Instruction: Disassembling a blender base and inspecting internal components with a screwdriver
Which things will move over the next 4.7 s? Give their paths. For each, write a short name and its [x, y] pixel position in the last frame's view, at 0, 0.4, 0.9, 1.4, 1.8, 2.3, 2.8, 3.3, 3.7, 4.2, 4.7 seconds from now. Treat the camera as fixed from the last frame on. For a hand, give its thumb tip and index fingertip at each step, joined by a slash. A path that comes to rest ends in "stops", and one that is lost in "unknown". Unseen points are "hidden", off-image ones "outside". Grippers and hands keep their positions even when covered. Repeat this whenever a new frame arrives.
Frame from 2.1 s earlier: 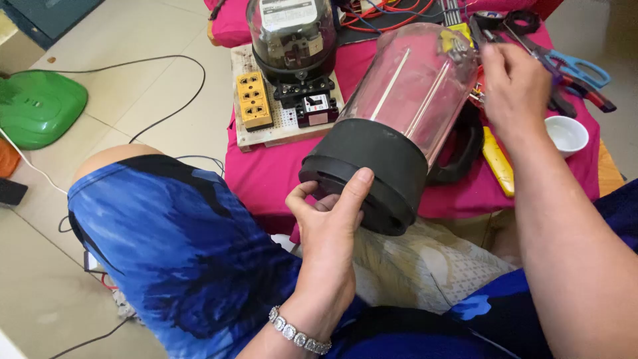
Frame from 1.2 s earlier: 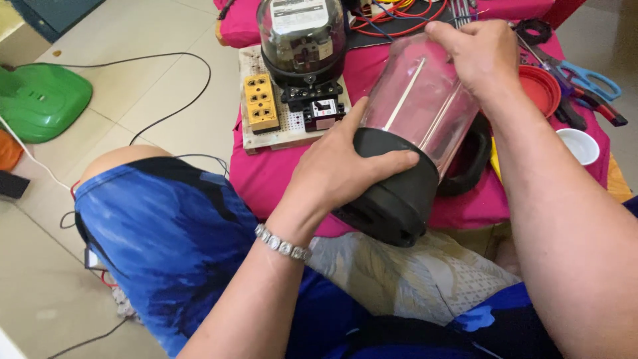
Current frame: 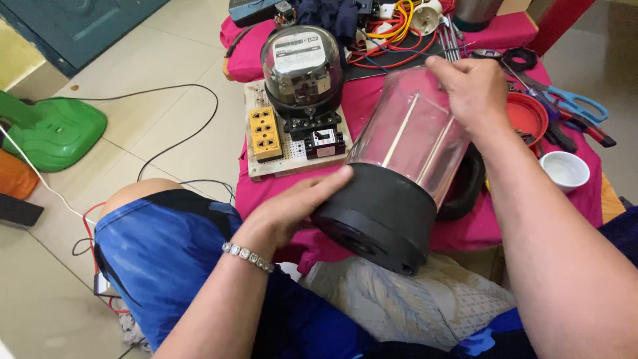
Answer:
glass blender jar with black base: [404, 168] [409, 168] [400, 166] [386, 143] [379, 142] [381, 141] [392, 129] [429, 130] [421, 130] stops
left hand: [345, 170]/[349, 185] [354, 192]/[362, 191] [347, 179]/[366, 199] [342, 172]/[359, 177] [340, 169]/[360, 176] [347, 167]/[348, 172] [362, 185]/[347, 136] [373, 218]/[352, 129] [375, 217]/[351, 137] [390, 221]/[354, 144] [388, 222]/[354, 146]
right hand: [432, 61]/[441, 89] [444, 55]/[450, 82] [430, 52]/[436, 85] [410, 28]/[417, 63] [424, 95]/[438, 85] [409, 178]/[413, 162] [438, 201]/[423, 138] [436, 229]/[430, 172] [435, 217]/[437, 152] [429, 213]/[457, 136] [400, 173]/[478, 85]

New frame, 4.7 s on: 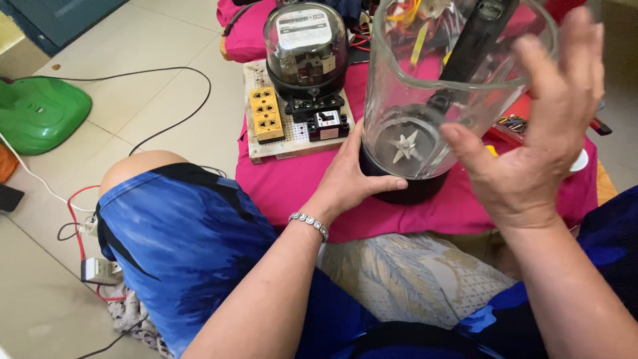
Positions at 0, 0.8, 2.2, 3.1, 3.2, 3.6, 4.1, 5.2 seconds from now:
glass blender jar with black base: [439, 100] [429, 101] [454, 104] [470, 106] [468, 104] [469, 101] [453, 102] [449, 104]
left hand: [401, 188]/[371, 114] [397, 189]/[358, 134] [363, 135]/[355, 153] [367, 137]/[389, 143] [367, 138]/[384, 146] [364, 133]/[376, 145] [359, 136]/[379, 147] [364, 115]/[375, 107]
right hand: [435, 125]/[517, 42] [403, 90]/[433, 88] [505, 86]/[509, 102] outside/[562, 62] outside/[579, 87] outside/[571, 82] [529, 20]/[498, 81] [507, 78]/[457, 75]

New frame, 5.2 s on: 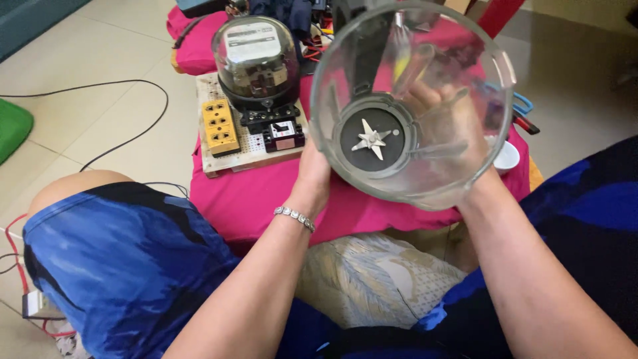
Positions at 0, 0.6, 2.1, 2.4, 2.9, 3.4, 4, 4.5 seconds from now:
glass blender jar with black base: [401, 110] [416, 111] [414, 101] [413, 96] [394, 90] [399, 90] [399, 91] [358, 82]
left hand: [323, 123]/[334, 115] [323, 108]/[335, 92] [318, 118]/[336, 102] [319, 118]/[335, 104] [327, 98]/[331, 118] [333, 126]/[332, 116] [387, 171]/[334, 103] [366, 147]/[345, 122]
right hand: [448, 85]/[406, 82] [451, 83]/[401, 79] [449, 91]/[414, 88] [446, 88]/[412, 90] [446, 91]/[412, 92] [451, 92]/[413, 98] [452, 98]/[413, 108] [429, 90]/[407, 71]

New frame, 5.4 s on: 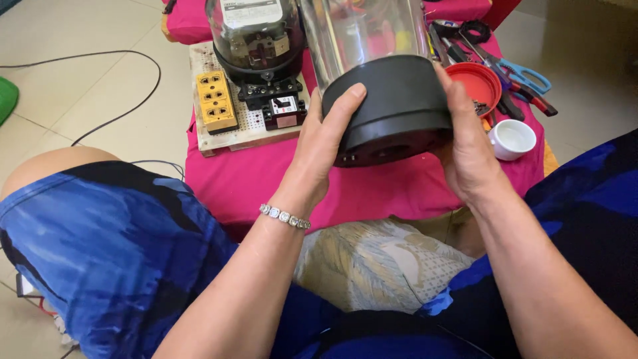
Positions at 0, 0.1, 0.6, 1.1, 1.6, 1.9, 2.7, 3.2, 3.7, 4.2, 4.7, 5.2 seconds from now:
glass blender jar with black base: [374, 62] [371, 60] [384, 59] [375, 54] [369, 41] [367, 36] [367, 36] [383, 34] [382, 32] [383, 25] stops
left hand: [353, 94]/[343, 87] [350, 91]/[317, 87] [329, 71]/[322, 46] [301, 71]/[301, 36] [335, 88]/[287, 35] [340, 92]/[283, 31] [340, 88]/[278, 26] [343, 87]/[298, 19] [348, 84]/[299, 18] [346, 82]/[298, 19] [346, 79]/[298, 17] [343, 70]/[296, 12]
right hand: [460, 87]/[424, 64] [464, 94]/[427, 63] [471, 60]/[415, 46] [440, 60]/[441, 12] [418, 59]/[424, 21] [409, 64]/[412, 28] [417, 63]/[412, 30] [442, 53]/[414, 43] [441, 55]/[414, 44] [442, 52]/[414, 45] [441, 49]/[414, 44] [441, 40]/[410, 33]

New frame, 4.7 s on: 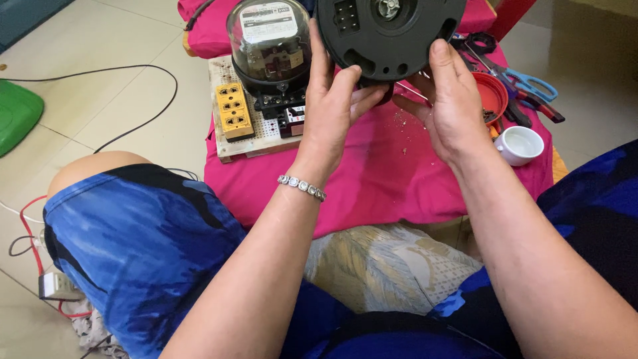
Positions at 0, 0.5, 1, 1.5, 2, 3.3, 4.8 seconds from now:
glass blender jar with black base: [389, 27] [385, 26] [381, 31] [377, 37] [375, 28] [369, 26] [365, 35]
long red-handled screwdriver: [419, 94] [419, 94] [436, 105] [446, 113] [438, 153] [433, 190] [441, 167]
left hand: [356, 76]/[312, 23] [353, 68]/[310, 18] [355, 77]/[344, 32] [354, 79]/[337, 29] [353, 77]/[331, 28] [353, 93]/[321, 40] [355, 100]/[311, 59]
right hand: [442, 46]/[417, 44] [442, 38]/[414, 35] [434, 55]/[415, 44] [459, 129]/[458, 116] [452, 161]/[436, 152] [449, 191]/[418, 205] [470, 154]/[416, 155]

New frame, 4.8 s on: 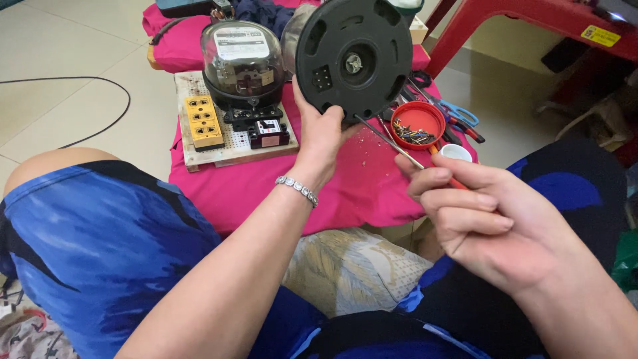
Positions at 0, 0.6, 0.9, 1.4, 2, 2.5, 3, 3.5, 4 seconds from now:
long red-handled screwdriver: [424, 169] [425, 178] [416, 170] [413, 173] [411, 174] [412, 180] [410, 175] [414, 173] [403, 189]
right hand: [446, 158]/[402, 159] [448, 170]/[401, 163] [430, 163]/[439, 175] [424, 167]/[407, 164] [415, 185]/[394, 161] [419, 166]/[406, 165] [423, 165]/[408, 163] [428, 162]/[436, 175] [399, 199]/[388, 169]

